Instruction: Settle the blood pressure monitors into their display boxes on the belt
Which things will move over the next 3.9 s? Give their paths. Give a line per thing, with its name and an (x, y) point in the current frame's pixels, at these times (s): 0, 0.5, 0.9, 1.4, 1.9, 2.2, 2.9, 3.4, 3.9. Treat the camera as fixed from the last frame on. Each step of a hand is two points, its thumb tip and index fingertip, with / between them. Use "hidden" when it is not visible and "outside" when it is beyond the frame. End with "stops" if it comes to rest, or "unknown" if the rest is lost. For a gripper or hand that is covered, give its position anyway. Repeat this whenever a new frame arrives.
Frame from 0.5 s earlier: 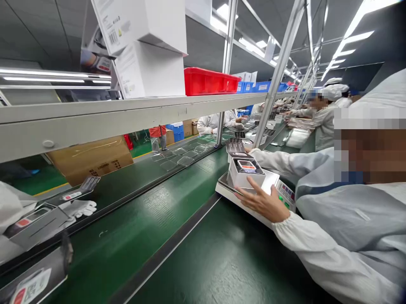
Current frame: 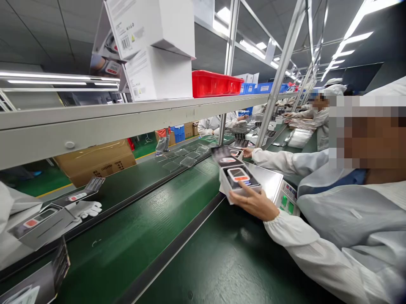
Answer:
wooden-handled tweezers: hidden hidden (255, 295) outside outside outside outside (234, 280) outside
open blood pressure monitor box: (236, 176) (195, 256) (193, 259) (184, 262) outside outside stops
open blood pressure monitor box: hidden (256, 172) (256, 172) (256, 172) (256, 172) (256, 172) (256, 172) (187, 262) (162, 284)
right hand: (249, 202)/(237, 202) outside (244, 301)/(252, 300) outside outside outside outside (232, 289)/(237, 278) outside/(211, 303)

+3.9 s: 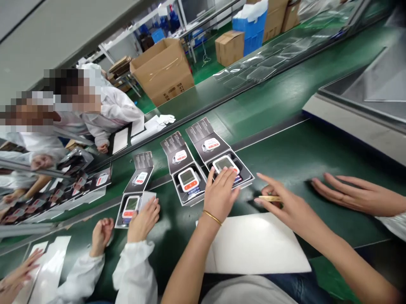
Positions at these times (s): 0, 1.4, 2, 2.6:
wooden-handled tweezers: (269, 199) (254, 233) (314, 189) (288, 193)
open blood pressure monitor box: (219, 159) (199, 168) stops
open blood pressure monitor box: hidden (307, 117) (254, 154) (253, 156)
left hand: (239, 187)/(239, 172) (215, 226)/(216, 214) (257, 188)/(266, 170) (259, 185)/(267, 173)
right hand: (259, 200)/(256, 180) (238, 239)/(250, 234) (299, 190)/(308, 192) (276, 192)/(271, 186)

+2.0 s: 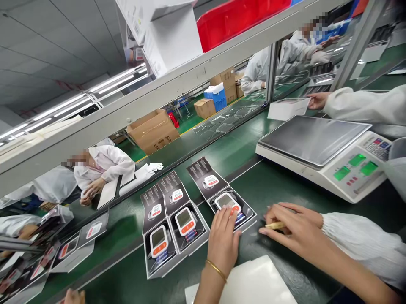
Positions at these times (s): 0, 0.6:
wooden-handled tweezers: (273, 225) (258, 233)
right hand: (262, 229)/(271, 230) (249, 234)/(244, 228)

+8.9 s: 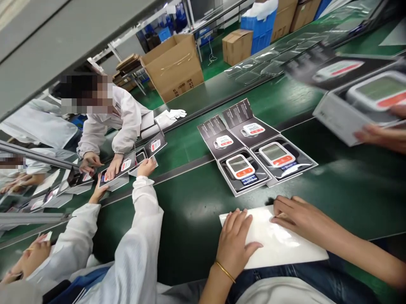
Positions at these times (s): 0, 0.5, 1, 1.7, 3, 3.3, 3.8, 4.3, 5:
wooden-handled tweezers: (279, 215) (265, 178) (286, 205) (306, 199) (273, 219) (312, 185) (289, 179) (313, 216) (349, 173)
open blood pressure monitor box: (235, 160) (232, 158) (205, 169) (153, 147) (153, 147) (153, 147) (153, 147) (153, 147) hidden
open blood pressure monitor box: (362, 89) (362, 89) (362, 89) (362, 89) (362, 89) (362, 89) (258, 144) (216, 164) (182, 130)
left hand: (263, 248)/(253, 218) (254, 188)/(251, 176) (226, 202)/(220, 188) (270, 217)/(260, 194) (262, 243)/(250, 215) (267, 213)/(257, 188) (269, 176)/(270, 159) (228, 211)/(219, 189) (299, 200)/(285, 170)
right hand: (271, 219)/(280, 220) (259, 179)/(263, 180) (275, 208)/(270, 193) (300, 203)/(298, 202) (265, 220)/(274, 222) (303, 191)/(304, 191) (294, 180)/(281, 172) (304, 217)/(309, 219) (342, 180)/(341, 180)

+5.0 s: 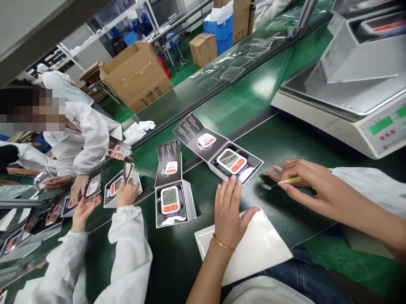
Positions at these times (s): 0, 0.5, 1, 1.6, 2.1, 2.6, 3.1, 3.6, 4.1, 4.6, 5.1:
wooden-handled tweezers: (287, 182) (265, 165) (268, 188) (269, 232) (270, 245) (271, 232) (290, 182) (269, 179) (264, 220) (252, 240) (273, 228)
open blood pressure monitor box: (222, 155) (221, 154) (224, 156) (168, 187) stops
open blood pressure monitor box: (368, 42) (368, 42) (368, 42) (368, 42) (368, 42) (368, 42) (225, 152) (226, 154) (174, 183) (168, 189) (168, 189)
left hand: (256, 209)/(240, 182) (251, 179)/(253, 163) (244, 180)/(250, 165) (182, 228)/(180, 211) (243, 259)/(245, 235) (234, 242)/(255, 234) (254, 195)/(249, 178) (238, 191)/(247, 182) (200, 212)/(203, 200) (220, 253)/(215, 226) (168, 203)/(153, 182)
right hand: (282, 189)/(283, 187) (261, 168)/(262, 170) (269, 188)/(256, 180) (262, 236)/(269, 236) (256, 247)/(268, 247) (257, 236)/(271, 235) (275, 188)/(286, 187) (257, 184)/(259, 182) (253, 223)/(255, 214) (246, 242)/(253, 243) (268, 231)/(271, 230)

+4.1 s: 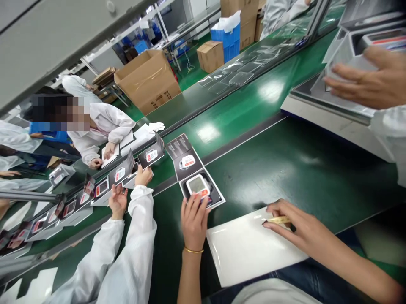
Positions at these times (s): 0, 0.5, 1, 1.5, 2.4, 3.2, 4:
wooden-handled tweezers: (277, 220) (264, 241) (288, 227) (289, 179) (268, 219) (256, 248) (283, 171)
open blood pressure monitor box: (193, 177) (186, 183) stops
open blood pressure monitor box: (371, 51) (371, 51) (371, 51) (272, 123) (191, 181) stops
open blood pressure monitor box: hidden hidden (378, 58) (378, 58) (378, 58) (378, 58) (246, 153)
left hand: (211, 212)/(214, 199) (231, 252)/(227, 225) (179, 200)/(167, 179) unknown
right hand: (265, 223)/(267, 215) (258, 243)/(265, 243) (283, 230)/(285, 229) (285, 183)/(283, 182) (263, 221)/(256, 211) (252, 252)/(258, 249) (275, 175)/(281, 174)

